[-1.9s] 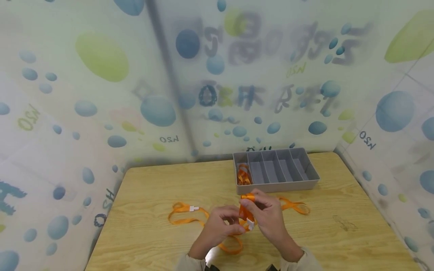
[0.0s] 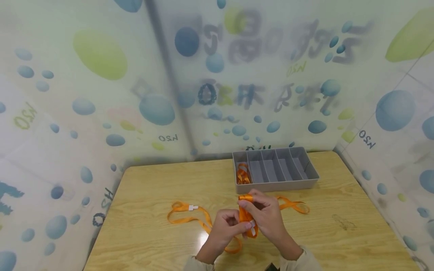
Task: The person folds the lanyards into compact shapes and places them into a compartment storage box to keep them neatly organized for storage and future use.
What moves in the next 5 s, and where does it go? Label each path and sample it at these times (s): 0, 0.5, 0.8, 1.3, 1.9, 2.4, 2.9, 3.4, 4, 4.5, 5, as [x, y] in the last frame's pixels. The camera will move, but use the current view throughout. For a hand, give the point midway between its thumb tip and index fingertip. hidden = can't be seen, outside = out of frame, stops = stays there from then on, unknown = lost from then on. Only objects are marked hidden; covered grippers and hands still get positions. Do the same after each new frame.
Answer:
orange lanyard with white clip: [245, 213] [245, 214] [245, 213] [243, 213] [238, 209] [234, 208] [235, 208] [236, 207] [236, 210] [237, 210] [239, 212]
left hand: [243, 226] [240, 223] [243, 212] [243, 222] [236, 214] [229, 204] [231, 202] [233, 203] [233, 204] [235, 205] [236, 207]
right hand: [237, 204] [238, 203] [238, 204] [236, 207] [232, 213] [234, 216] [232, 217] [235, 211] [230, 215] stops

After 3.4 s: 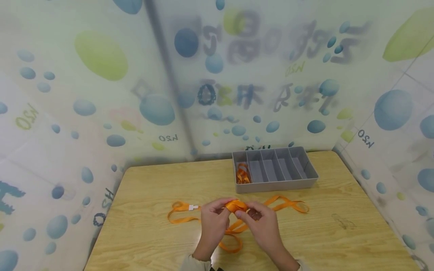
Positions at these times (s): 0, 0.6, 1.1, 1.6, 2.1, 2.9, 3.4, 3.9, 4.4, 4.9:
orange lanyard with white clip: [236, 206] [235, 209] [236, 209] [238, 211] [240, 213] [241, 215] [243, 217] [250, 209] [262, 188] [266, 179]
left hand: [232, 202] [233, 203] [234, 204] [236, 206] [230, 213] [237, 212] [237, 215] [237, 211] [238, 195] [232, 183]
right hand: [234, 210] [230, 214] [230, 213] [231, 215] [232, 217] [235, 218] [237, 220] [243, 213] [255, 191] [259, 183]

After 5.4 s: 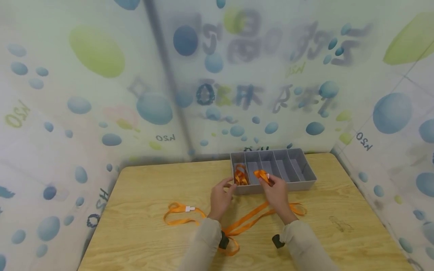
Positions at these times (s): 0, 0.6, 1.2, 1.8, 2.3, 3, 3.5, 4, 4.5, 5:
orange lanyard with white clip: [263, 176] [261, 172] [254, 174] stops
orange lanyard with white clip: [256, 215] [256, 215] [256, 215] [256, 215] [256, 215] [256, 215] [256, 215] [249, 221] [248, 221] [247, 225]
left hand: [231, 181] [232, 180] [231, 180] [232, 180] [232, 183] [236, 206] [232, 221] [237, 227] stops
right hand: [257, 177] [256, 174] [252, 173] [253, 172] [254, 181] [251, 206] [249, 215] [246, 219] [246, 220] [246, 222]

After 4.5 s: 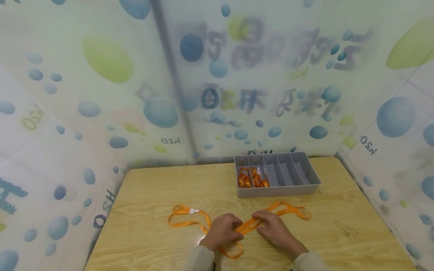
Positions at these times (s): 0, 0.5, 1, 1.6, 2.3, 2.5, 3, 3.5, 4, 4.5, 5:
orange lanyard with white clip: [252, 224] [250, 227] [250, 221] [252, 215] [251, 210] [251, 211] [250, 214] [246, 209] stops
left hand: [240, 232] [238, 232] [241, 224] [244, 224] [244, 214] [244, 213] [243, 213] [231, 206] [229, 204] [241, 208] [239, 204]
right hand: [249, 223] [250, 225] [249, 223] [251, 213] [247, 210] [243, 212] [239, 219] [246, 222] [250, 219] [248, 217] [243, 217]

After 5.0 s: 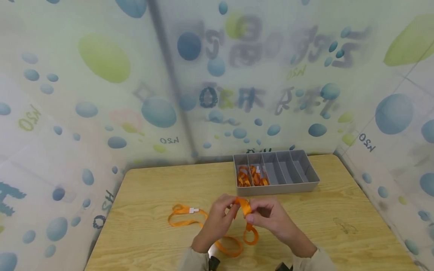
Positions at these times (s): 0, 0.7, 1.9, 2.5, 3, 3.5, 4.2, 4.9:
orange lanyard with white clip: [246, 209] [246, 215] [252, 214] [249, 214] [242, 213] [236, 204] stops
left hand: [239, 203] [244, 212] [251, 225] [250, 224] [239, 210] [226, 193] [228, 188] [233, 191]
right hand: [243, 216] [242, 207] [246, 195] [244, 203] [244, 212] [245, 219] [243, 215] [236, 203]

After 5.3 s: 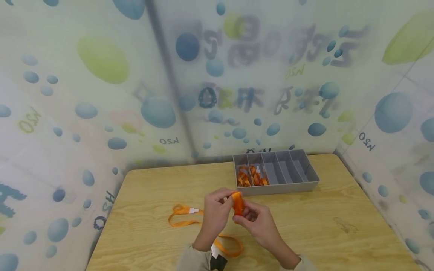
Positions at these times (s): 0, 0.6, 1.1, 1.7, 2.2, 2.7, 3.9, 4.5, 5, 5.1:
orange lanyard with white clip: [238, 204] [238, 203] [237, 205] [236, 209] [237, 209] [244, 212] [250, 205] [253, 203] [261, 198] [263, 195]
left hand: [236, 192] [237, 194] [235, 196] [235, 198] [232, 196] [238, 207] [242, 209] [246, 211] [240, 202] [237, 196]
right hand: [230, 210] [228, 213] [229, 217] [230, 222] [232, 221] [239, 219] [242, 208] [245, 205] [253, 200] [255, 197]

